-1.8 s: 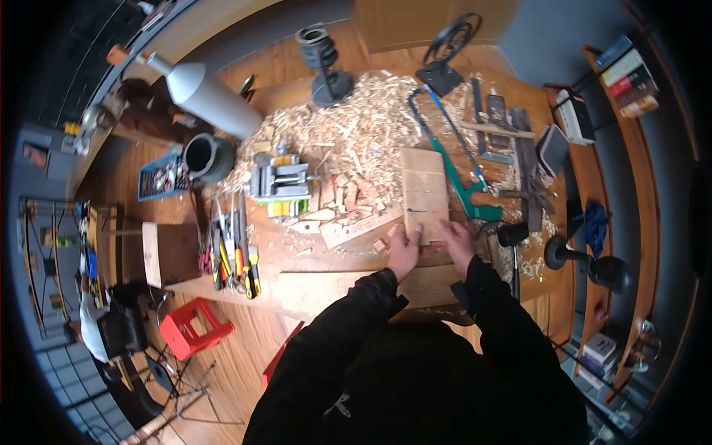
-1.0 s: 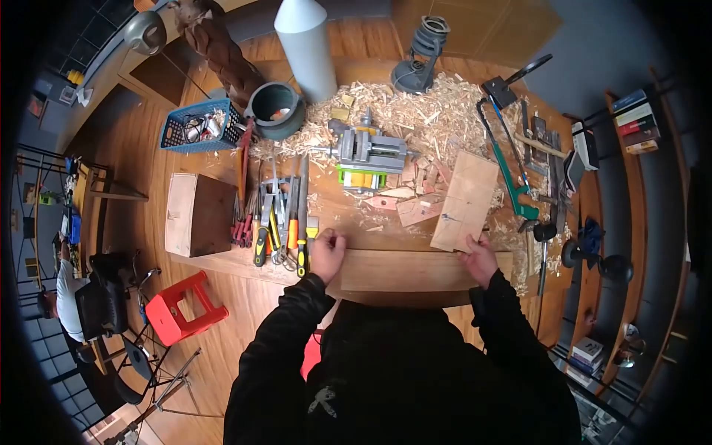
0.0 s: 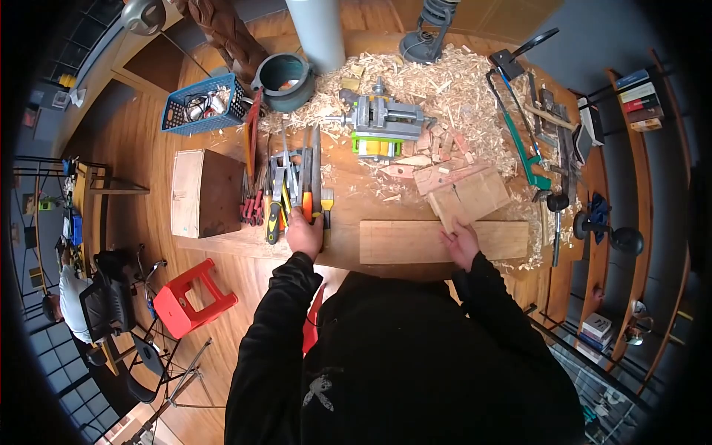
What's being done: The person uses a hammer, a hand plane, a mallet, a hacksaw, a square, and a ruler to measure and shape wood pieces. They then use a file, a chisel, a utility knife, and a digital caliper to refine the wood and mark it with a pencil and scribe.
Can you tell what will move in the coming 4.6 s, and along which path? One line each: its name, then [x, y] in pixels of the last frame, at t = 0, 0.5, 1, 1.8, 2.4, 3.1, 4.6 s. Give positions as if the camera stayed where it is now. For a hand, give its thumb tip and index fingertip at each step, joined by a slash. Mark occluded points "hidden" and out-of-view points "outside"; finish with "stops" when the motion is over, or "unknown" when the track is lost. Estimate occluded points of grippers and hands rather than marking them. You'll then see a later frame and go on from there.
short rectangular wooden board: [467, 198] [456, 193] [456, 193] [464, 192] [464, 192] [472, 216] [478, 215]
thin round file with gray handle: [288, 169] [288, 171] [293, 179] [504, 229] [510, 244] [494, 239] [489, 249]
left hand: [321, 218]/[303, 212] [306, 213]/[294, 211] [314, 211]/[306, 217] [458, 224]/[455, 190] [452, 219]/[456, 178] [474, 224]/[463, 220] [471, 217]/[468, 214]
right hand: [455, 219]/[452, 217] [438, 233]/[439, 235] [427, 246]/[428, 246] [477, 272]/[480, 275] [501, 276]/[498, 279] [490, 270]/[489, 277] [484, 279]/[481, 288]

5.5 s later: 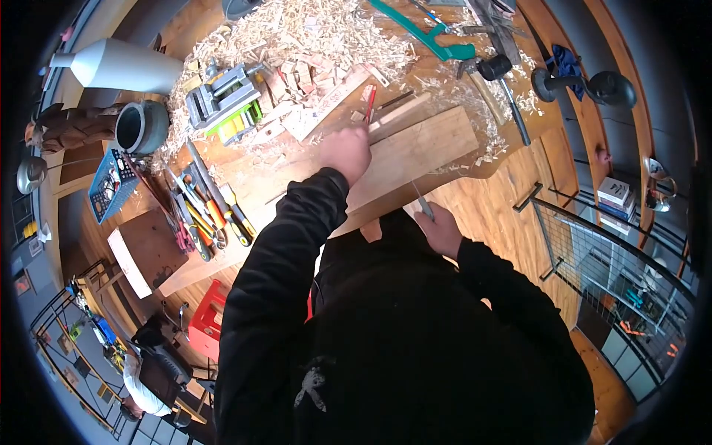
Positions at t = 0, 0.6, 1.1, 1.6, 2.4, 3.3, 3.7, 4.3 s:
thin round file with gray handle: [411, 176] [402, 159] [412, 173] [414, 169] [408, 164] [385, 128] [388, 138] [410, 154]
left hand: [359, 140]/[359, 139] [362, 139]/[360, 135] [361, 141]/[360, 135] [367, 144]/[366, 135] [351, 130]/[350, 126] [352, 131]/[353, 123] [358, 135]/[356, 129] [361, 134]/[360, 126]
right hand: [415, 209]/[422, 214] [411, 199]/[416, 207] [427, 221]/[432, 227] [424, 210]/[430, 219] [430, 213]/[432, 231] [403, 165]/[406, 178] [404, 175]/[407, 191] [428, 197]/[427, 214]

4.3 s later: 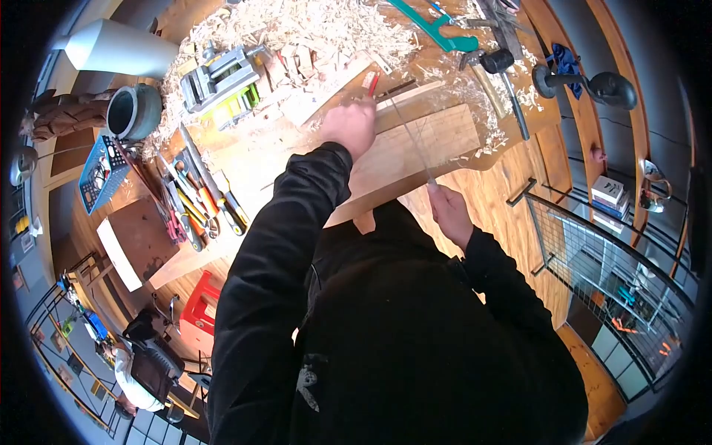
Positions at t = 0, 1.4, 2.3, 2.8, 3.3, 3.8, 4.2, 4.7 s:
short rectangular wooden board: [388, 105] [400, 114] [406, 124] [405, 121] [409, 123] [407, 119] stops
thin round file with gray handle: [413, 142] [408, 122] [415, 147] [416, 138] [422, 147] [425, 148] [428, 160] [425, 150]
left hand: [363, 120]/[362, 112] [378, 129]/[378, 124] [382, 139]/[380, 141] [384, 136]/[384, 137] [386, 136]/[384, 138] [384, 131]/[382, 133] [383, 129]/[381, 130] [383, 125]/[380, 126]
right hand: [431, 186]/[428, 204] [424, 159]/[416, 173] [434, 191]/[433, 216] [437, 183]/[437, 210] [444, 189]/[442, 215] [443, 194]/[440, 215] [447, 207]/[448, 230] [444, 199]/[443, 221]

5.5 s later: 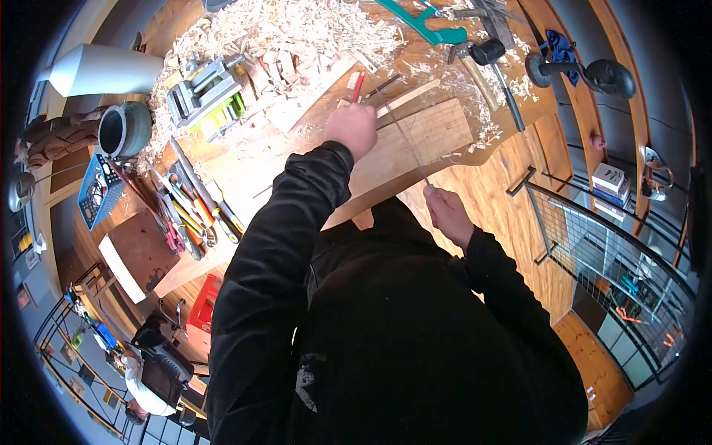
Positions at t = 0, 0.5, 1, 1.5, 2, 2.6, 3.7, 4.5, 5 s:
short rectangular wooden board: [387, 108] [395, 114] [395, 114] [395, 116] [397, 118] [396, 119] [389, 113] stops
thin round file with gray handle: [408, 141] [399, 97] [379, 87] [381, 87] [395, 112] [408, 138] [381, 93] [408, 143] [385, 88]
right hand: [426, 187]/[424, 209] [416, 141]/[421, 164] [398, 141]/[400, 157] [395, 139]/[397, 151] [407, 166]/[407, 174] [419, 191]/[420, 199] [397, 149]/[399, 159] [417, 193]/[417, 197] [401, 145]/[401, 155]

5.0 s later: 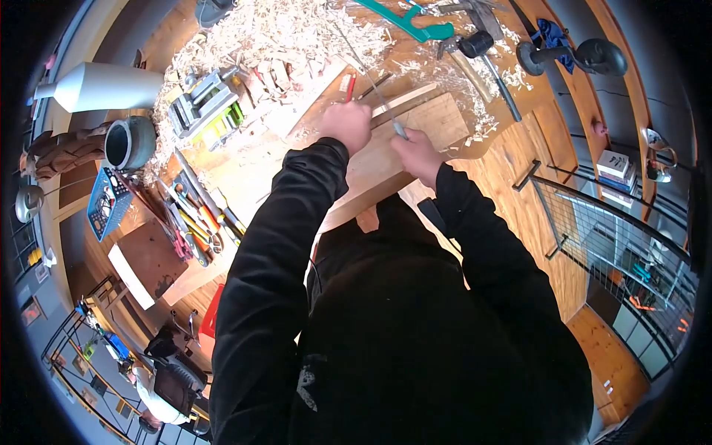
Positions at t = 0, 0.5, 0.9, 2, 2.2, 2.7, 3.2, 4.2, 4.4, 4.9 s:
short rectangular wooden board: [383, 109] [382, 108] [381, 107] [379, 106] [358, 105] [290, 156] [259, 161] [275, 142] [275, 142] [281, 148]
thin round file with gray handle: [374, 87] [369, 83] [369, 84] [460, 145] [459, 141] [401, 100] [391, 110] [421, 56] [441, 21] outside
left hand: [364, 122]/[357, 122] [364, 121]/[356, 122] [364, 121]/[355, 122] [362, 122]/[353, 120] [344, 130]/[334, 125] [268, 159]/[274, 176] [250, 182]/[251, 182] [269, 157]/[263, 153] [271, 157]/[264, 153] [276, 162]/[269, 155]
right hand: [394, 141]/[395, 151] [390, 137]/[394, 149] [389, 137]/[392, 147] [444, 185]/[451, 195] [447, 179]/[451, 188] [411, 147]/[418, 142] [401, 158]/[411, 152] [432, 97]/[439, 91] [452, 70]/[460, 68] [436, 35]/[444, 34]

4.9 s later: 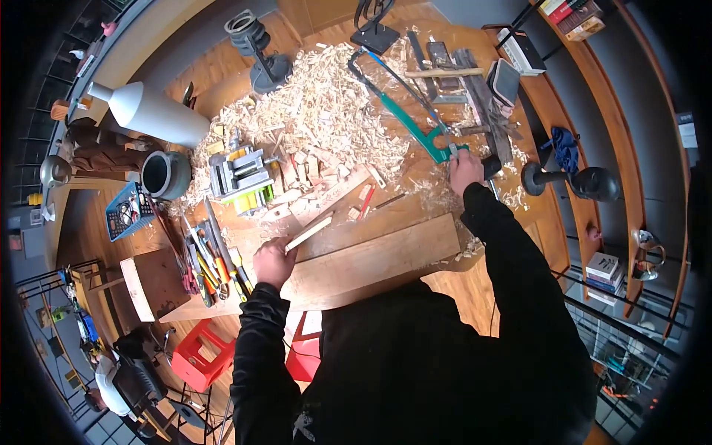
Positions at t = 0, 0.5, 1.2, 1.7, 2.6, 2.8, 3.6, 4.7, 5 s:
short rectangular wooden board: [301, 238] [301, 238] [299, 237] [298, 236] [294, 236] [285, 243] [292, 238] [283, 245] [279, 248]
thin round file with gray handle: [445, 126] [425, 110] [425, 117] [430, 113] [424, 117] stops
wide chisel with black and yellow handle: [200, 279] [200, 279] [200, 279] [200, 279] [200, 279] [200, 279] [194, 268] [303, 239] [343, 238]
right hand: [452, 159]/[459, 158] [442, 146]/[447, 142] [438, 147]/[444, 145] [445, 147]/[446, 132] [325, 236]/[312, 215] [305, 244]/[292, 220] [303, 242]/[301, 220] [296, 227]/[293, 238] [325, 242]/[342, 243]

